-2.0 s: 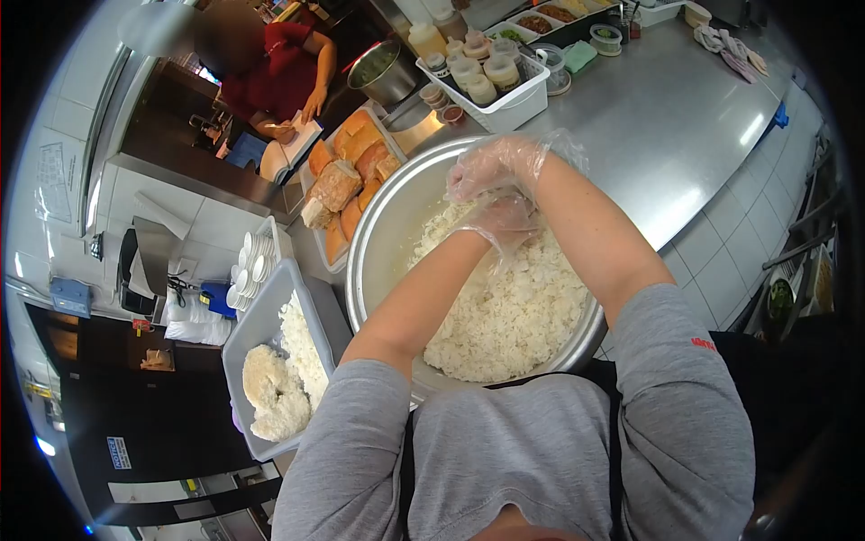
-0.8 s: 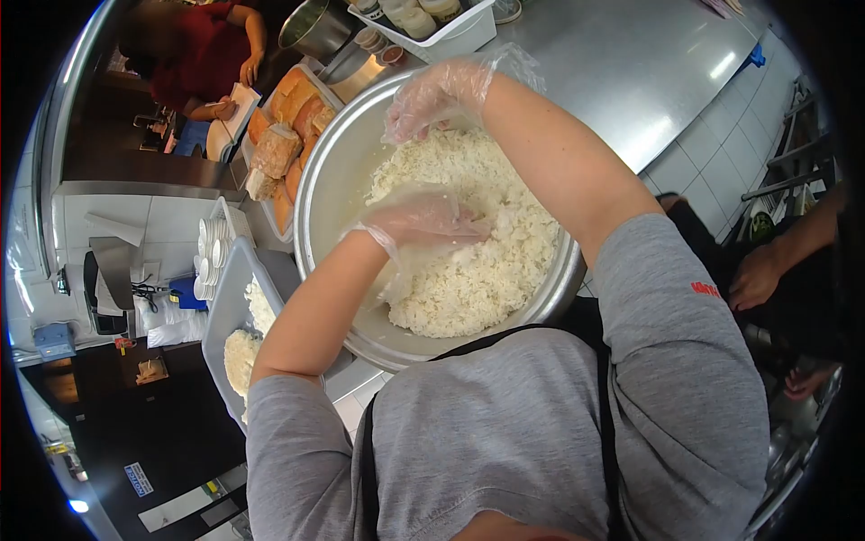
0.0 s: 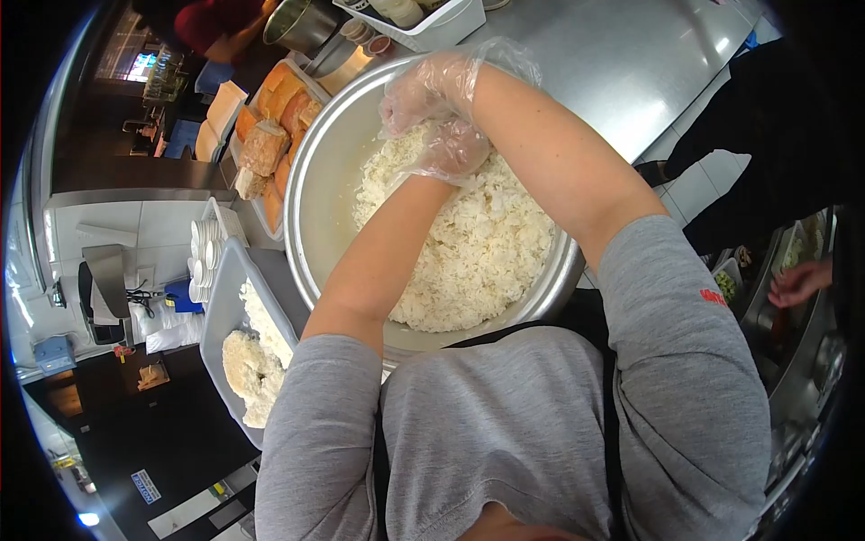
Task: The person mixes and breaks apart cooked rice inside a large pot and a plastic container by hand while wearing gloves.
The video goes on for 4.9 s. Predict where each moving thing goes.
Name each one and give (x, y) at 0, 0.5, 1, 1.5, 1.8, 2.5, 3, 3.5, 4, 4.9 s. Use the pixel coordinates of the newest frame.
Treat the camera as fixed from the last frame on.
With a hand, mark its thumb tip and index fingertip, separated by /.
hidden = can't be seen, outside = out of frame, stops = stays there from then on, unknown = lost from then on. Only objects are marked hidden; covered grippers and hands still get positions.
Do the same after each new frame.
left hand: (495, 143)/(481, 116) (486, 141)/(475, 112) (487, 135)/(481, 112) (507, 162)/(505, 134) (498, 151)/(490, 121) (497, 155)/(491, 125) (498, 151)/(494, 125) (450, 168)/(452, 155) (399, 135)/(399, 129) (421, 208)/(423, 185)
right hand: (399, 139)/(396, 125) (390, 130)/(389, 124) (395, 136)/(395, 123) (387, 137)/(391, 126) (391, 136)/(390, 124) (387, 135)/(388, 127) (391, 139)/(392, 126) (390, 134)/(390, 128) (403, 130)/(415, 116) (405, 145)/(393, 129)

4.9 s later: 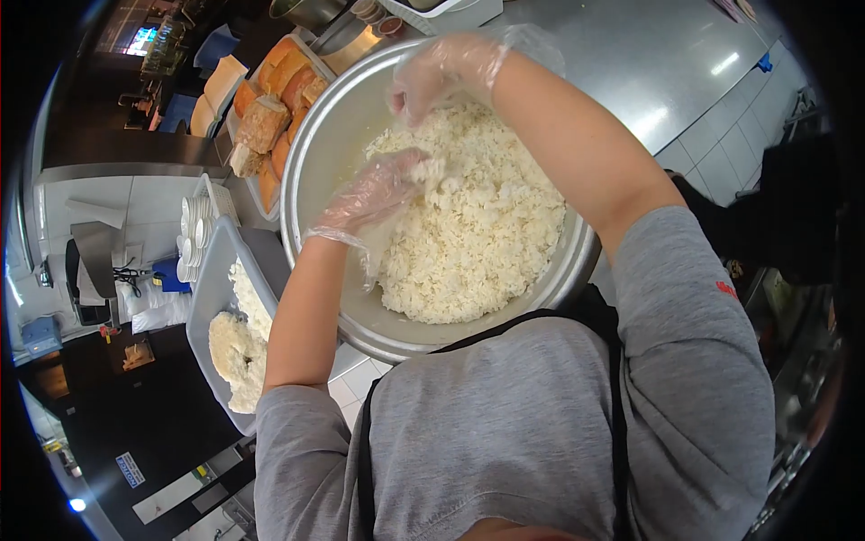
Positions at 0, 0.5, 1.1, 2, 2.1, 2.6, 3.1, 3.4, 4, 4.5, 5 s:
cooked white rice: (466, 214) (457, 213) (452, 220) (429, 243) (438, 234) (455, 228) (437, 223) (441, 226) (449, 223) (437, 219) (448, 218)
left hand: (428, 194)/(431, 170) (374, 174)/(374, 145) (378, 154)/(361, 137) (361, 134)/(390, 129) (371, 136)/(391, 131) (400, 131)/(398, 127) (374, 145)/(382, 127) (380, 160)/(378, 141) (376, 145)/(376, 138) (372, 151)/(375, 146) (373, 149)/(371, 148)
right hand: (415, 128)/(403, 111) (406, 127)/(400, 110) (485, 160)/(495, 127) (369, 165)/(372, 114) (391, 153)/(389, 106) (407, 129)/(399, 102) (431, 293)/(387, 298) (418, 232)/(381, 234) (427, 187)/(412, 162) (419, 288)/(383, 286) (411, 217)/(374, 219)

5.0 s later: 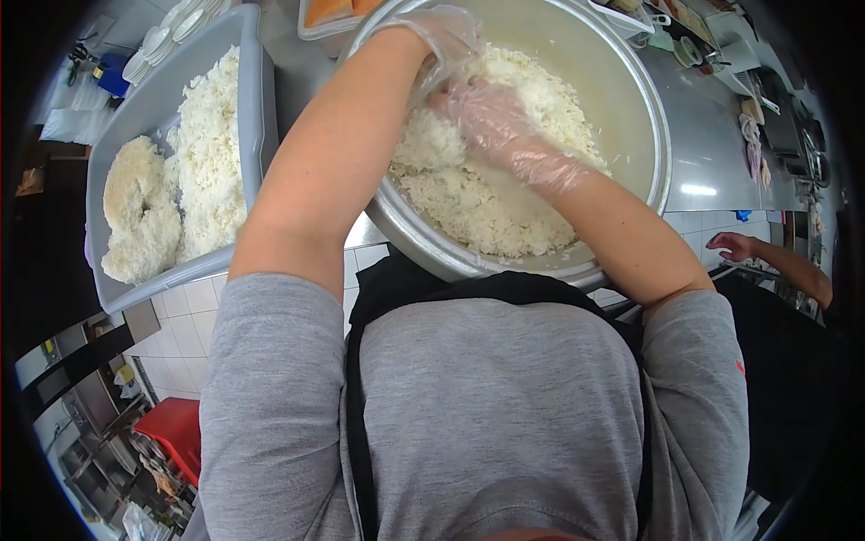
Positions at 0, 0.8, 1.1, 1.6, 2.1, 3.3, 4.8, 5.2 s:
cooked white rice: (496, 151) (500, 148) (497, 151) (501, 152) (501, 149) (512, 151) (522, 162) (519, 161)
left hand: (465, 48)/(456, 47) (465, 48)/(457, 47) (467, 49)/(459, 47) (481, 49)/(471, 48) (483, 50)/(470, 46) (520, 47)/(504, 32) (545, 68)/(531, 68) (514, 52)/(508, 50)
right hand: (476, 127)/(434, 103) (428, 159)/(391, 136) (444, 157)/(428, 126) (520, 104)/(504, 77) (539, 138)/(513, 111) (565, 51)/(559, 9) (529, 73)/(530, 68) (539, 61)/(538, 70)

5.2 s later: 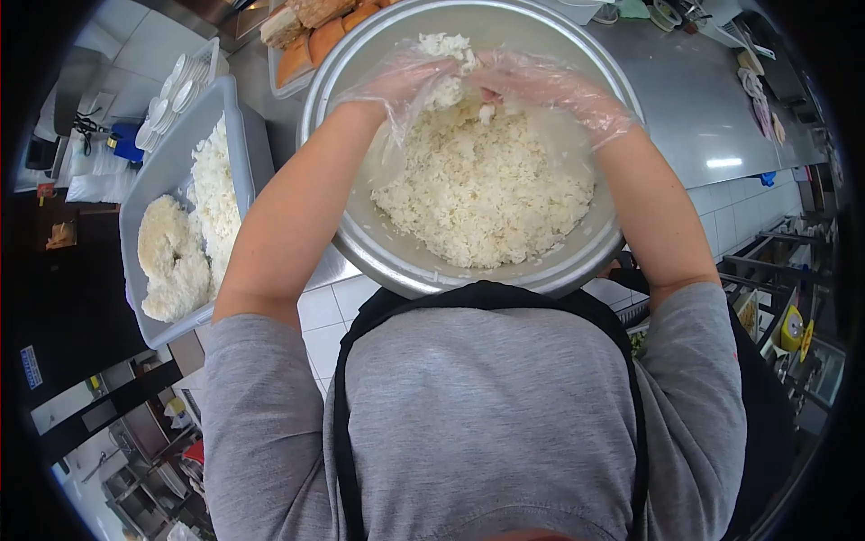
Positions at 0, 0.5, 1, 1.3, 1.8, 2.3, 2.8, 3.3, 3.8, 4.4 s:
cooked white rice: (480, 173) (472, 171) (467, 165) (468, 164) (466, 166) (469, 163) (471, 161) (471, 161) (464, 159) (477, 164)
left hand: (452, 68)/(454, 65) (454, 68)/(432, 33) (441, 63)/(428, 47) (438, 62)/(425, 44) (437, 64)/(425, 60) (438, 64)/(421, 57) (439, 67)/(427, 62) (437, 67)/(424, 65) (434, 72)/(425, 67) (434, 69)/(422, 54)
right hand: (463, 73)/(477, 79) (473, 118)/(476, 99) (369, 137)/(364, 118) (367, 155)/(359, 145) (396, 186)/(398, 181) (371, 171)/(361, 166) (383, 148)/(364, 137) (394, 164)/(381, 155) (471, 231)/(464, 228) (486, 89)/(473, 62)

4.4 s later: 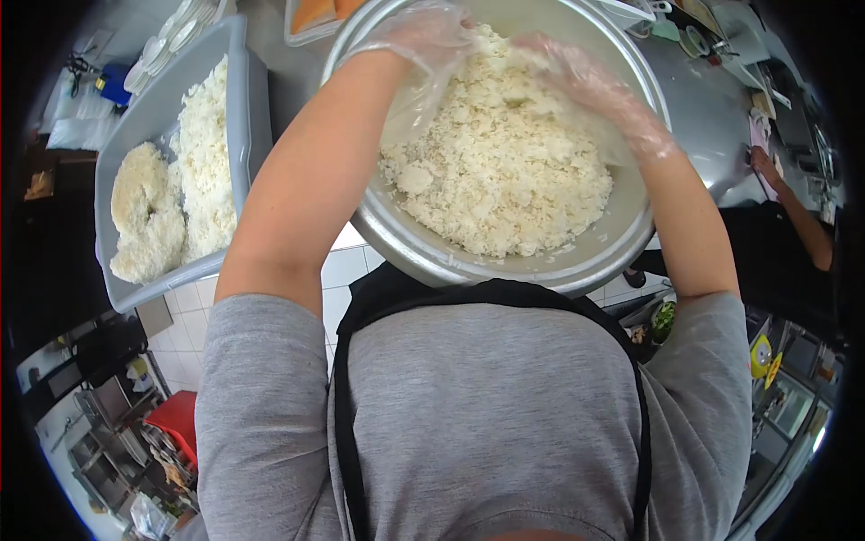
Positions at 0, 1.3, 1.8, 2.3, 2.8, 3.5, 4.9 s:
cooked white rice: (497, 149) (539, 151) (554, 147) (561, 143) (533, 148) (531, 142) (526, 143)
left hand: (471, 43)/(460, 26) (543, 194)/(520, 209) (577, 55)/(578, 120) (534, 231)/(561, 205) (474, 214)/(499, 210) (511, 212)/(516, 178) (529, 161)/(545, 152)
right hand: (526, 76)/(515, 46) (578, 48)/(571, 49) (590, 37)/(578, 35) (583, 41)/(579, 38) (567, 63)/(562, 59) (574, 68)/(573, 60) (575, 71)/(574, 66)

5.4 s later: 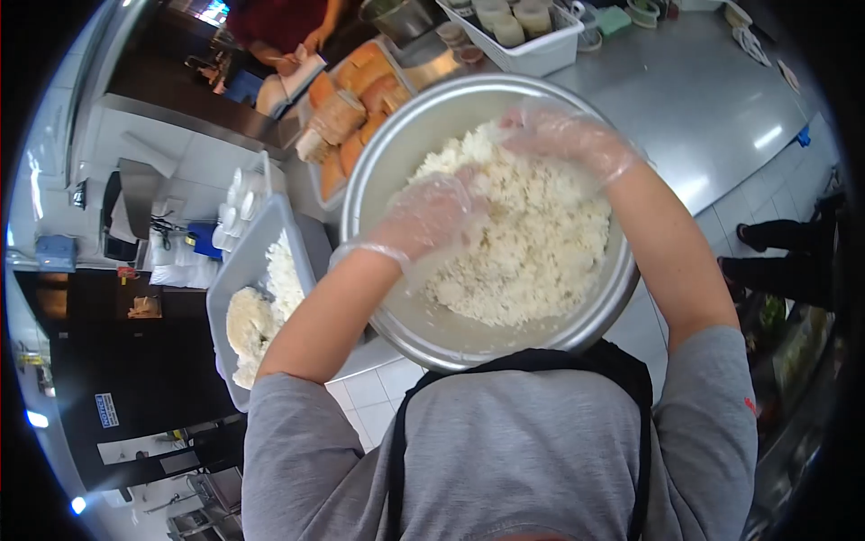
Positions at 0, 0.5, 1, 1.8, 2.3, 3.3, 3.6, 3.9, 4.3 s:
left hand: (463, 235)/(481, 209) (570, 293)/(588, 271) (523, 293)/(532, 277) (585, 279)/(606, 243) (543, 287)/(543, 265) (572, 251)/(586, 217) (568, 244)/(579, 221) (571, 256)/(580, 236) (540, 312)/(552, 297)
right hand: (501, 149)/(502, 130) (513, 151)/(510, 132) (517, 152)/(525, 146) (514, 157)/(525, 154) (521, 156)/(517, 141) (525, 147)/(526, 139) stops

